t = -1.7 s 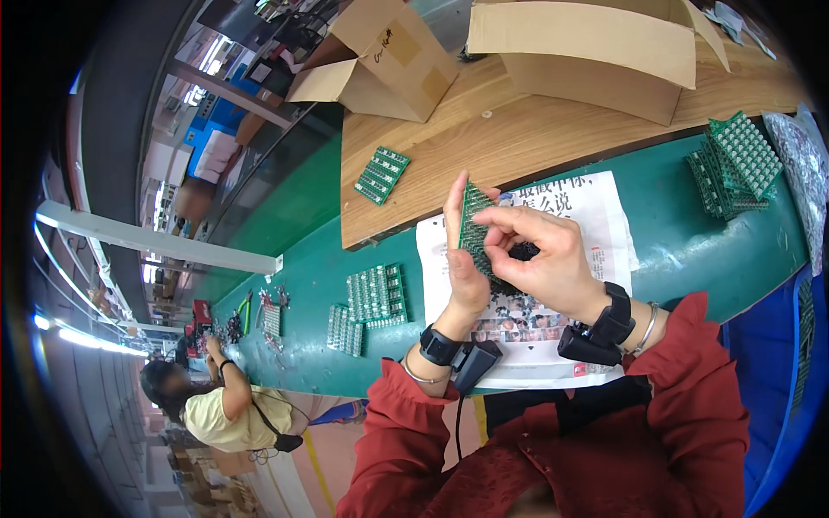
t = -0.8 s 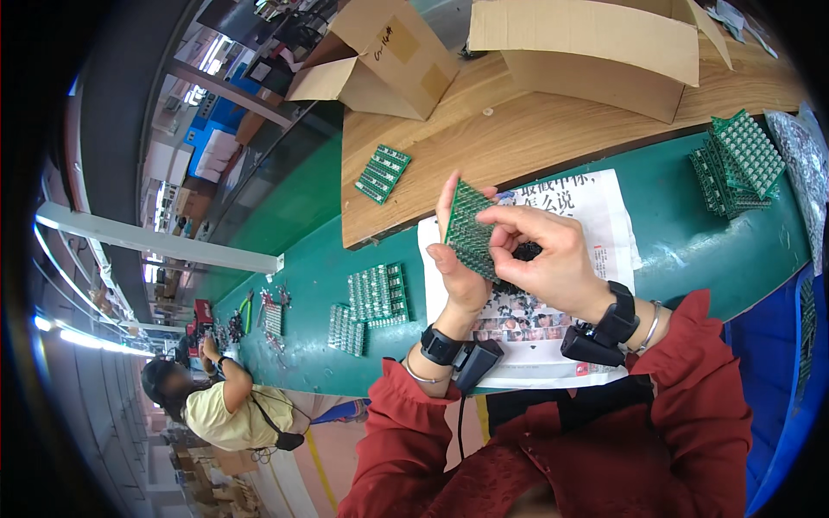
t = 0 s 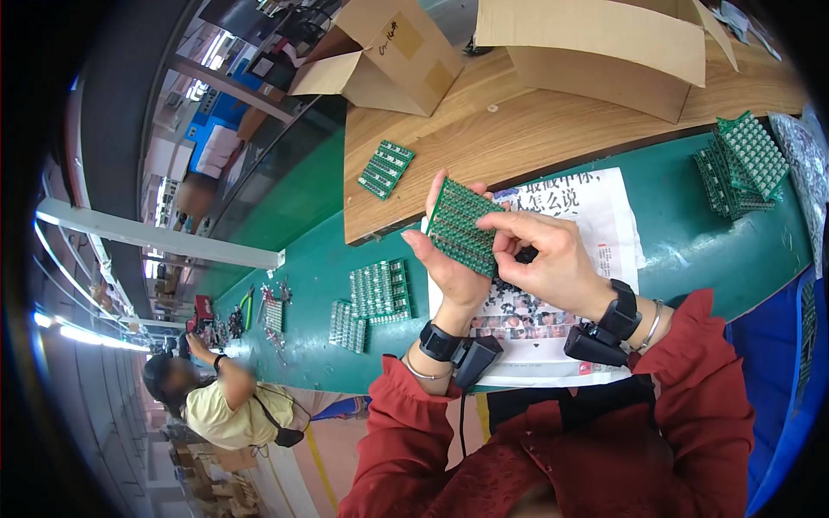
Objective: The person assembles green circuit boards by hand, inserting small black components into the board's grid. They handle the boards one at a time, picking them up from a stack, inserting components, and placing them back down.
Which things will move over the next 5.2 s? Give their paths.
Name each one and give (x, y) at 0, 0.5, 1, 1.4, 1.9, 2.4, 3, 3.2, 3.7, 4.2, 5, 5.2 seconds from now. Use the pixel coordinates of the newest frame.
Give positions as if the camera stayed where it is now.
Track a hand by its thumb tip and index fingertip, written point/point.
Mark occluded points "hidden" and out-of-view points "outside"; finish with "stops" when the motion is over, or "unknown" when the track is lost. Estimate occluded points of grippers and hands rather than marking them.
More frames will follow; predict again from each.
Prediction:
green circuit board: (464, 227) (461, 227) (467, 226) (481, 210) (500, 192) (506, 199) (477, 225) (484, 218) (486, 212) (484, 218) (474, 216) (479, 210)
left hand: (391, 234)/(443, 173) (389, 236)/(438, 173) (406, 240)/(447, 174) (456, 233)/(460, 169) (487, 224)/(481, 161) (499, 229)/(487, 164) (425, 231)/(460, 173) (442, 246)/(473, 168) (456, 268)/(468, 171) (457, 271)/(458, 172) (427, 242)/(454, 170) (445, 253)/(459, 174)
right hand: (503, 253)/(482, 222) (495, 260)/(478, 221) (500, 261)/(481, 225) (517, 248)/(499, 211) (544, 231)/(528, 193) (543, 231)/(528, 184) (512, 245)/(490, 215) (507, 251)/(486, 208) (501, 254)/(482, 222) (507, 253)/(489, 226) (494, 250)/(481, 206) (493, 254)/(478, 216)

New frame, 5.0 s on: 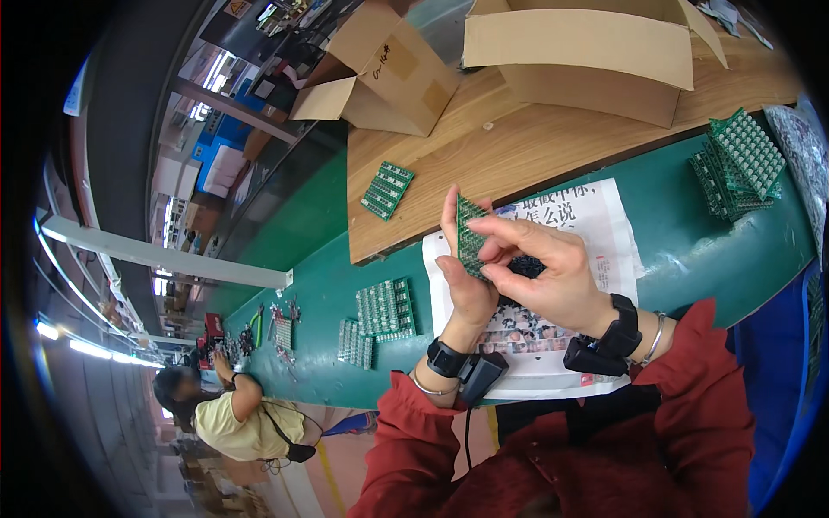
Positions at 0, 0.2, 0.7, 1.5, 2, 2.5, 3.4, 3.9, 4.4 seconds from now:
green circuit board: (471, 236) (477, 230) (475, 233) (465, 241) (461, 240) (464, 244) (455, 244) (452, 243) (448, 239)
left hand: (426, 263)/(452, 190) (443, 273)/(457, 194) (423, 265)/(454, 196) (408, 260)/(438, 193) (394, 259)/(433, 194) (398, 257)/(430, 197) (383, 253)/(423, 198) (383, 260)/(416, 195) (375, 245)/(427, 191)
right hand: (493, 267)/(477, 226) (492, 272)/(474, 236) (492, 273)/(471, 238) (496, 271)/(477, 234) (492, 273)/(466, 237) (492, 269)/(475, 223) (499, 260)/(478, 223) (495, 263)/(480, 243) (484, 290)/(468, 206)

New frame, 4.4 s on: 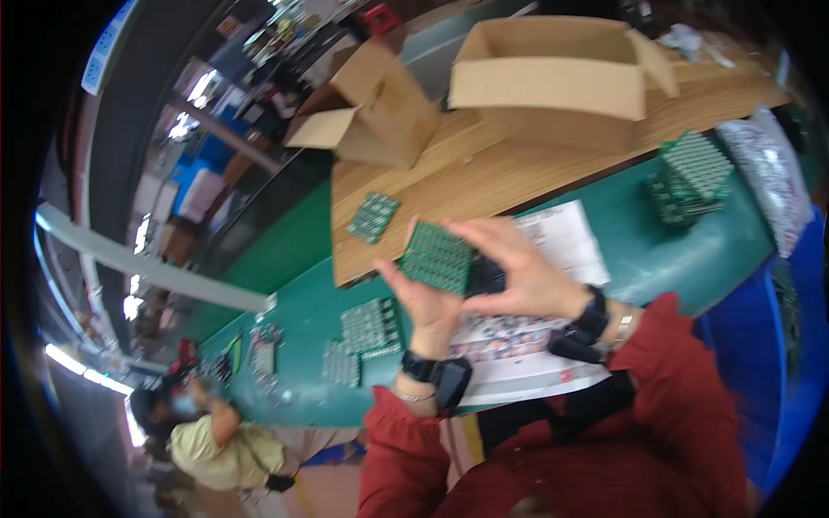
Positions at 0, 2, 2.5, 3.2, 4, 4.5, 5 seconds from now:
green circuit board: (437, 258) (626, 204) (623, 220) stops
green circuit board: (368, 325) (370, 324) (374, 322) (476, 256) (493, 274) (498, 265) (497, 266)
left hand: (369, 264)/(414, 218) (383, 313)/(345, 300) (397, 317)/(353, 288) (520, 280)/(448, 210) (463, 242)/(447, 226) (474, 246)/(459, 223) (477, 246)/(465, 223)
right hand: (469, 302)/(455, 228) (652, 174)/(626, 193) (640, 219)/(634, 246) (509, 264)/(478, 189) (505, 242)/(471, 234) (508, 231)/(479, 219) (508, 232)/(489, 209)

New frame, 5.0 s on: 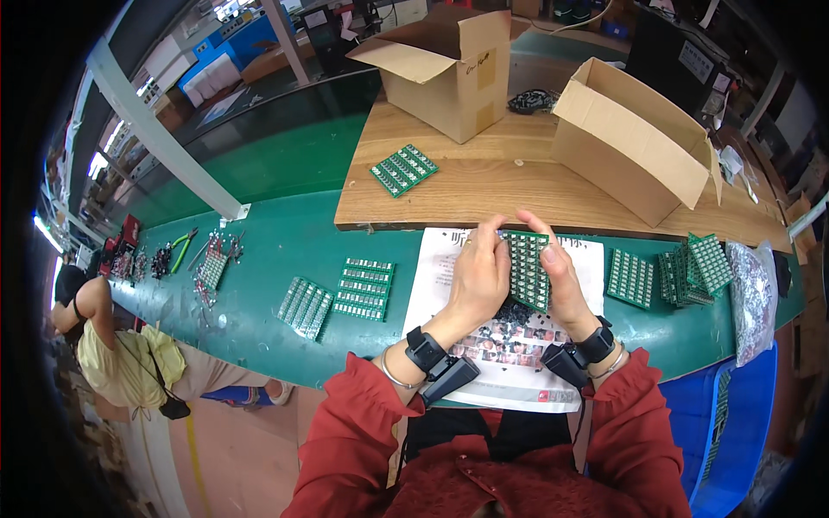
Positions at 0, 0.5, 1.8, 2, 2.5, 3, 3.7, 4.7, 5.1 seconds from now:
green circuit board: (525, 269) (532, 261) (549, 252) (554, 249) (549, 250) (548, 250) (533, 261) stops
left hand: (499, 243)/(499, 217) (505, 247)/(502, 218) (518, 261)/(508, 269) (516, 259)/(507, 266) (517, 261)/(509, 265) (519, 262)/(511, 266) (517, 257)/(510, 257) (508, 245)/(506, 252) (501, 237)/(502, 249)
right hand: (546, 243)/(524, 215) (556, 234)/(529, 208) (585, 222)/(552, 194) (592, 217)/(556, 194) (582, 223)/(551, 195) (577, 223)/(538, 202) (550, 239)/(517, 217) (545, 250)/(508, 229) (552, 241)/(508, 228)

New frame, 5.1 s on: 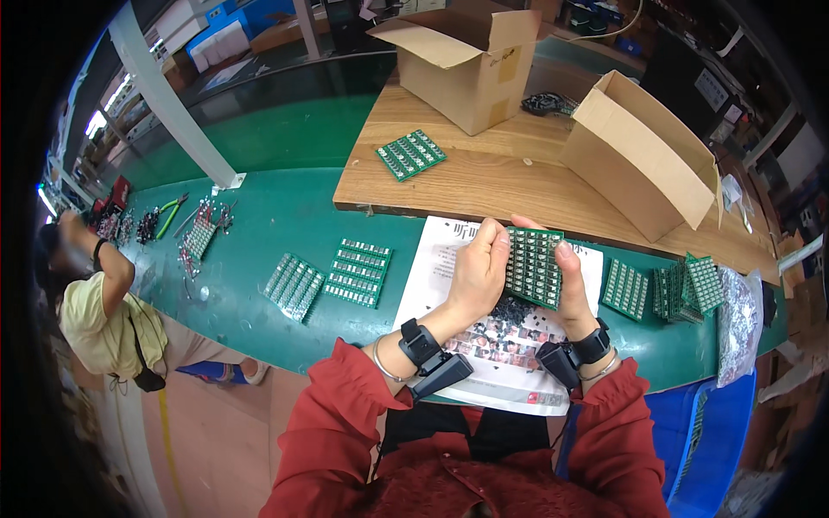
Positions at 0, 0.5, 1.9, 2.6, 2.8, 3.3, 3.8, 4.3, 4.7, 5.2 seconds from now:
green circuit board: (534, 267) (529, 269) (543, 259) (560, 247) (559, 247) (554, 250) (547, 255) (546, 261) (543, 270) (536, 270)
left hand: (507, 234)/(506, 245) (513, 237)/(514, 242) (529, 252)/(522, 252) (538, 266)/(528, 265) (535, 262)/(530, 265) (542, 269)/(536, 270) (541, 270)/(535, 265) (536, 261)/(530, 257) (537, 261)/(530, 260) (532, 254)/(528, 253)
right hand: (559, 243)/(513, 226) (542, 249)/(515, 223) (560, 238)/(529, 213) (594, 224)/(553, 204) (594, 223)/(551, 203) (580, 224)/(545, 204) (569, 236)/(537, 210) (566, 248)/(526, 225) (558, 257)/(522, 231) (542, 264)/(520, 230)

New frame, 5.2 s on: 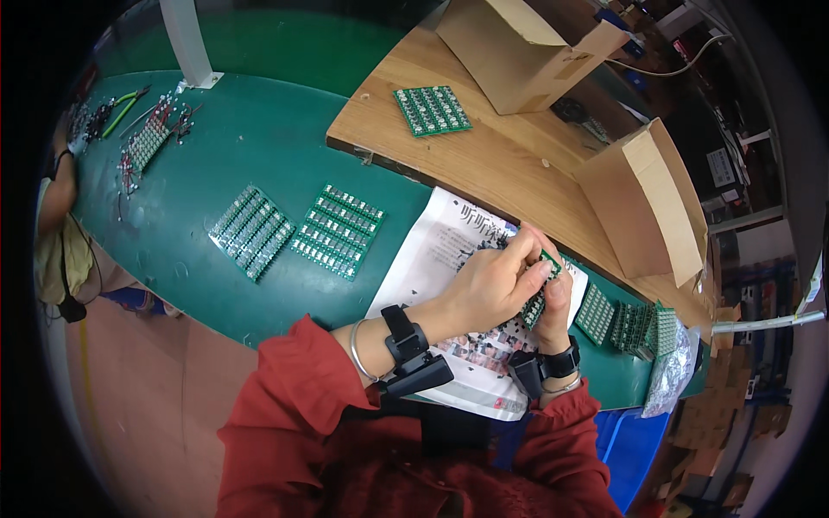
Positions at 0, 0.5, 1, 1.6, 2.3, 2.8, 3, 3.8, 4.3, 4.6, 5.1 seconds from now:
green circuit board: (539, 281) (542, 277) (537, 267) (547, 265) (551, 256) (555, 255) (555, 256) (551, 260) (527, 253) (509, 257) (509, 272)
left hand: (543, 265)/(535, 261) (537, 253)/(530, 254) (545, 265)/(540, 263) (546, 268)/(539, 267) (549, 277)/(536, 275) (545, 283)/(537, 282) (545, 283)/(537, 281) (525, 266)/(523, 234) (534, 276)/(515, 206) (520, 243)/(514, 202) (527, 269)/(521, 223)
right hand: (556, 281)/(523, 231) (570, 273)/(534, 225) (565, 260)/(536, 221) (583, 250)/(541, 218) (584, 244)/(553, 216) (592, 246)/(559, 216) (592, 243)/(558, 216) (582, 246)/(565, 215) (514, 263)/(548, 218) (546, 247)/(553, 218) (532, 252)/(543, 227)

